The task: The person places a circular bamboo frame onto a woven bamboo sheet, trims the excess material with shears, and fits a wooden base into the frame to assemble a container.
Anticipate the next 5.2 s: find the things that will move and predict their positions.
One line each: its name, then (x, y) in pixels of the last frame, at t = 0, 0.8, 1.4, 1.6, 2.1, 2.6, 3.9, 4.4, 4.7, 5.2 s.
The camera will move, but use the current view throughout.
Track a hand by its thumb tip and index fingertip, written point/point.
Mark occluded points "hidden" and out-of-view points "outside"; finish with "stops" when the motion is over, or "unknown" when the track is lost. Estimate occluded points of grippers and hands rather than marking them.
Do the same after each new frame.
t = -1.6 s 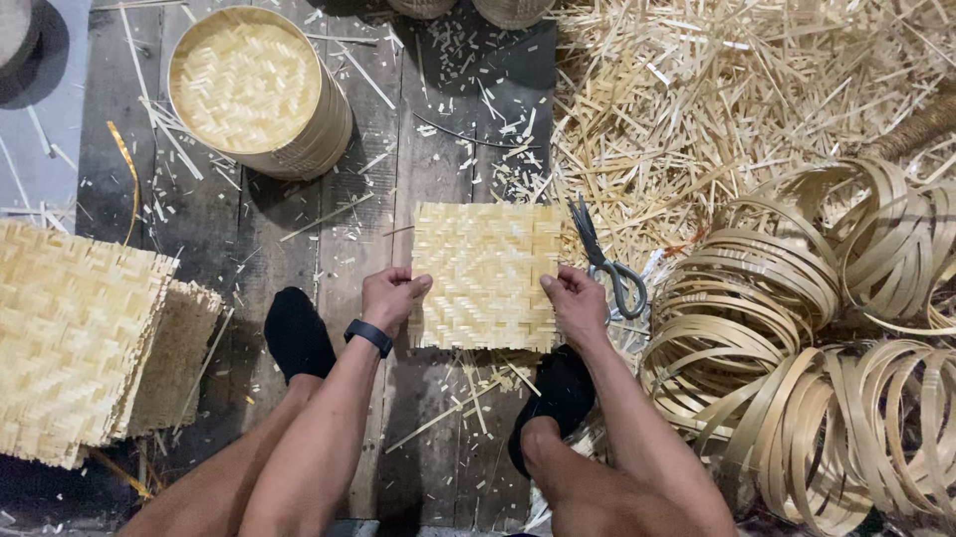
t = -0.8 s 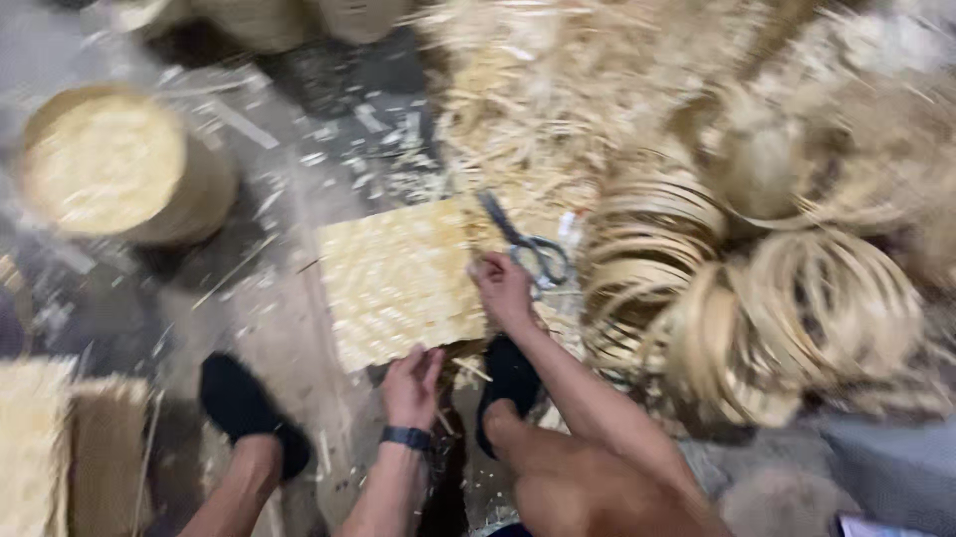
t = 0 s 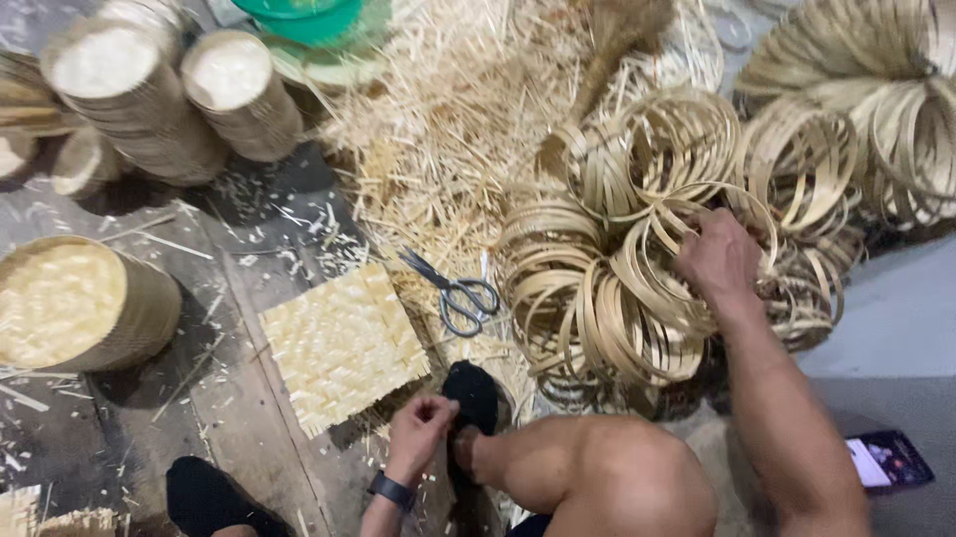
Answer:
circular bamboo hoop: hidden (547, 326) (496, 318) (451, 299) (416, 439) (407, 431) (354, 380) (347, 381) (336, 350) (343, 346)
bunch of bamboo hoops: (699, 254) (567, 319) (726, 246) (682, 272) stops
left hand: (455, 399)/(451, 402) (514, 329)/(527, 318) (436, 350)/(450, 344) (416, 342)/(425, 328) (326, 327)/(370, 352) (282, 340)/(338, 390) (255, 380)/(278, 373) (238, 381)/(260, 372) (284, 369)/(269, 357) (292, 370)/(281, 367)
right hand: (692, 237)/(694, 217) (560, 335)/(560, 324) (689, 273)/(701, 261) (584, 328)/(583, 272) (382, 388)/(377, 365) (334, 394)/(339, 382) (389, 297)/(382, 320) (384, 320)/(387, 324) (386, 321)/(390, 313) (387, 310)/(391, 302)

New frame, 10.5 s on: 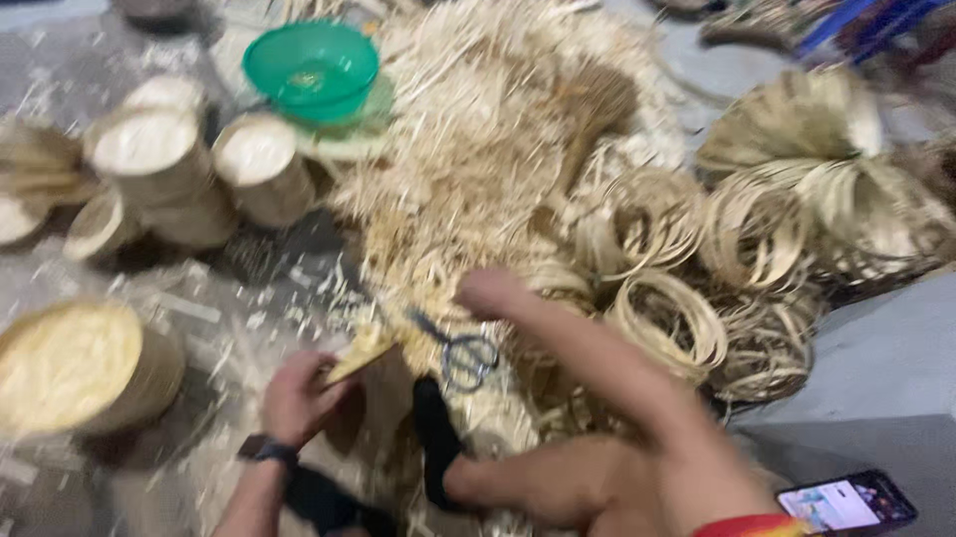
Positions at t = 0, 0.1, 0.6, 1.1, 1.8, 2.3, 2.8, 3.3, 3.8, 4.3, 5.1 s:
woven bamboo sheet: (358, 352) (338, 373) (343, 433) (357, 413) (367, 415) (372, 420) (366, 423) (365, 425) (362, 431) (360, 428) (359, 438)
circular bamboo hoop: (356, 358) (338, 376) (343, 433) (358, 414) (367, 415) (372, 420) (368, 423) (365, 425) (362, 431) (360, 428) (359, 438)
metal shears: (450, 345) (450, 345) (453, 355) (465, 377) (436, 371) (421, 371) (425, 375) (424, 377) (426, 378) (429, 376) (420, 384)
round wooden disc with block handle: (356, 362) (338, 373) (343, 433) (358, 414) (367, 415) (372, 420) (368, 423) (365, 425) (362, 431) (360, 428) (359, 438)
left hand: (342, 383)/(329, 366) (344, 424)/(341, 407) (388, 431)/(310, 411) (386, 422)/(360, 382) (395, 430)/(358, 389) (381, 452)/(375, 391) (384, 438)/(353, 395) (380, 450)/(369, 399) (384, 466)/(380, 407) (388, 448)/(349, 398) (372, 470)/(369, 412)
right hand: (457, 303)/(481, 309) (464, 319)/(490, 310) (475, 392)/(483, 359) (471, 408)/(484, 391) (452, 384)/(468, 361) (442, 384)/(457, 360) (447, 390)/(466, 368) (444, 386)/(459, 370) (449, 375)/(459, 367) (451, 380)/(462, 369) (439, 394)/(456, 368)

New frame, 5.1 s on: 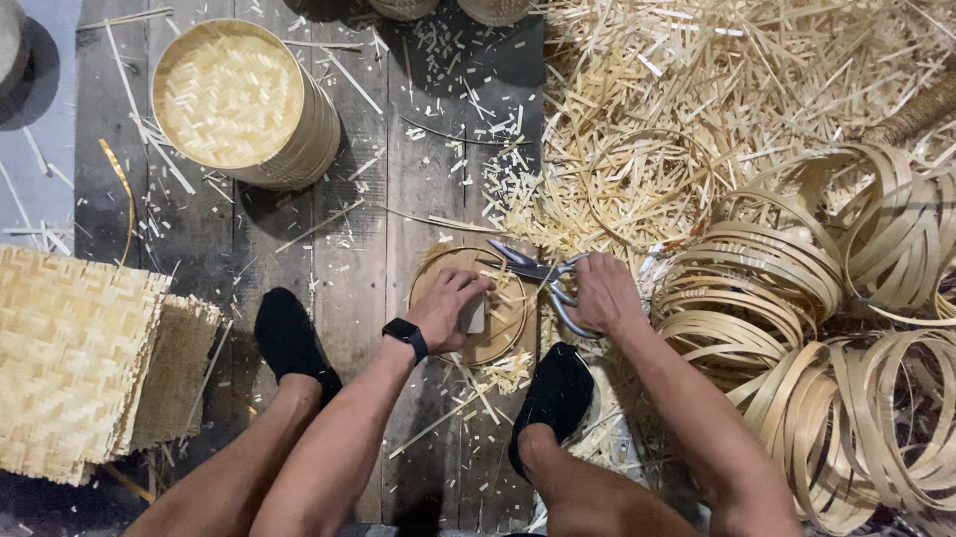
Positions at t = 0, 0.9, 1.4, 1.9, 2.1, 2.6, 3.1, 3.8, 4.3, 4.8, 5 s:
woven bamboo sheet: (469, 303) (468, 307) hidden hidden hidden hidden hidden hidden hidden hidden (466, 281)
circular bamboo hoop: (469, 303) (468, 307) (464, 309) (462, 310) (464, 308) (482, 320) (479, 321) (471, 306) (465, 299) (486, 280) (466, 281)
metal shears: (545, 274) (552, 282) (550, 286) (556, 275) (588, 251) stops
round wooden disc with block handle: (469, 303) (468, 307) (464, 309) (462, 310) (464, 309) (482, 323) (479, 321) (472, 304) (467, 299) (492, 285) (499, 303)
left hand: (469, 338)/(489, 284) (482, 328)/(468, 269) (476, 339)/(488, 288) (471, 348)/(497, 300) (489, 338)/(501, 296) (499, 268)/(487, 265) (445, 255)/(446, 257) (432, 323)/(436, 327) (432, 326)/(430, 318) (452, 280)/(456, 255) (422, 260)/(429, 253)
right hand: (560, 295)/(590, 277) (556, 306)/(591, 291) (573, 296)/(586, 283) (581, 291)/(596, 290) (594, 284)/(618, 279) (530, 303)/(537, 289) (532, 313)/(546, 313) (524, 325)/(526, 332) (513, 315)/(528, 308) (486, 314)/(505, 287) (512, 320)/(519, 288)

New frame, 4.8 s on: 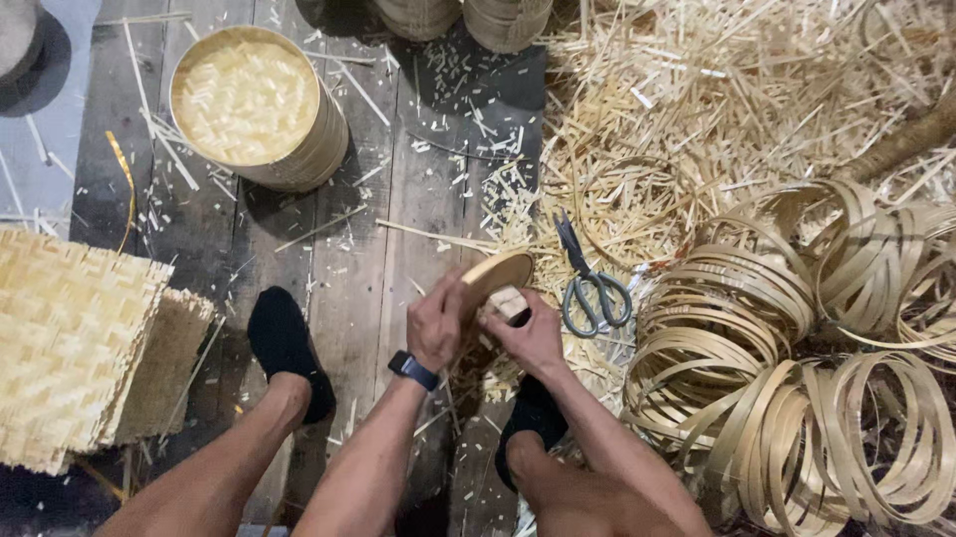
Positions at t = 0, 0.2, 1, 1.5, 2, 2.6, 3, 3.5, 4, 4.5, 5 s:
woven bamboo sheet: hidden (469, 285) (422, 281) (450, 286) (380, 167) (232, 78) (234, 75) (229, 79) (232, 71) (231, 76) (231, 79)
circular bamboo hoop: (490, 283) (469, 285) (422, 281) (450, 286) (380, 167) (232, 78) (234, 75) (229, 79) (232, 71) (231, 76) (231, 79)
round wooden disc with block handle: (496, 289) (501, 307) (512, 307) (486, 297) (463, 288) stops
left hand: (458, 282)/(461, 259) (428, 263)/(434, 258) (366, 224)/(385, 233) (433, 238)/(416, 219) (366, 235)/(372, 215) (268, 174)/(271, 141) (259, 167)/(272, 137) (182, 304)/(61, 264) (275, 147)/(258, 118) (263, 154)/(272, 134) (236, 226)/(145, 166)
right hand: (488, 319)/(506, 294) (512, 325)/(519, 296) (548, 335)/(544, 322) (529, 328)/(518, 323) (536, 331)/(529, 327) (535, 333)/(530, 329) (532, 332)/(528, 327) (529, 329)/(524, 326) stops

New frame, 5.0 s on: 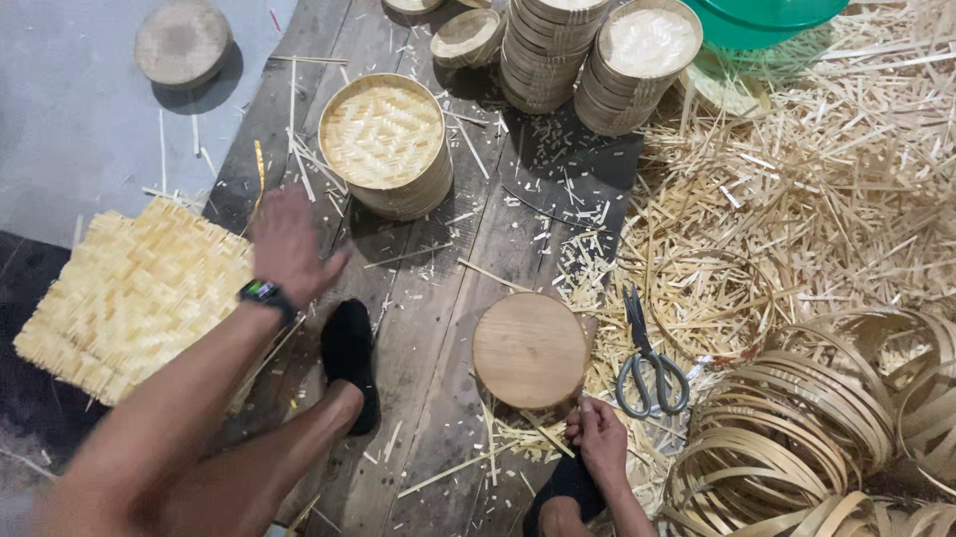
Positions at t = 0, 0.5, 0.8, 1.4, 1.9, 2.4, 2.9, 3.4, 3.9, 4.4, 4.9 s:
circular bamboo hoop: (708, 303) (708, 303) (708, 303) (708, 303) (708, 303) (708, 303) (708, 303) (708, 303) (708, 303) (751, 322) (729, 322)
woven bamboo sheet: (143, 307) (128, 309) (141, 314) (153, 303) outside (534, 361) (525, 356) (523, 355) (525, 358) (535, 353) (573, 387)
left hand: (346, 254)/(294, 192) (211, 347)/(145, 296) (189, 337)/(126, 285) (203, 359)/(190, 350) (19, 258)/(4, 267) (499, 417)/(504, 401) (472, 353)/(462, 344) (471, 350)/(464, 344) (513, 415)/(510, 419) (515, 418)/(520, 420) (637, 375)/(641, 354)
right hand: (584, 405)/(577, 403) (583, 402)/(575, 402) (584, 401)/(576, 401) (587, 399)/(580, 399) (585, 397)/(580, 394) (580, 379)/(583, 380) (575, 374)/(580, 368) (574, 372)/(584, 373) (575, 372)/(586, 372) (693, 356)/(702, 348) (649, 391)/(657, 382)

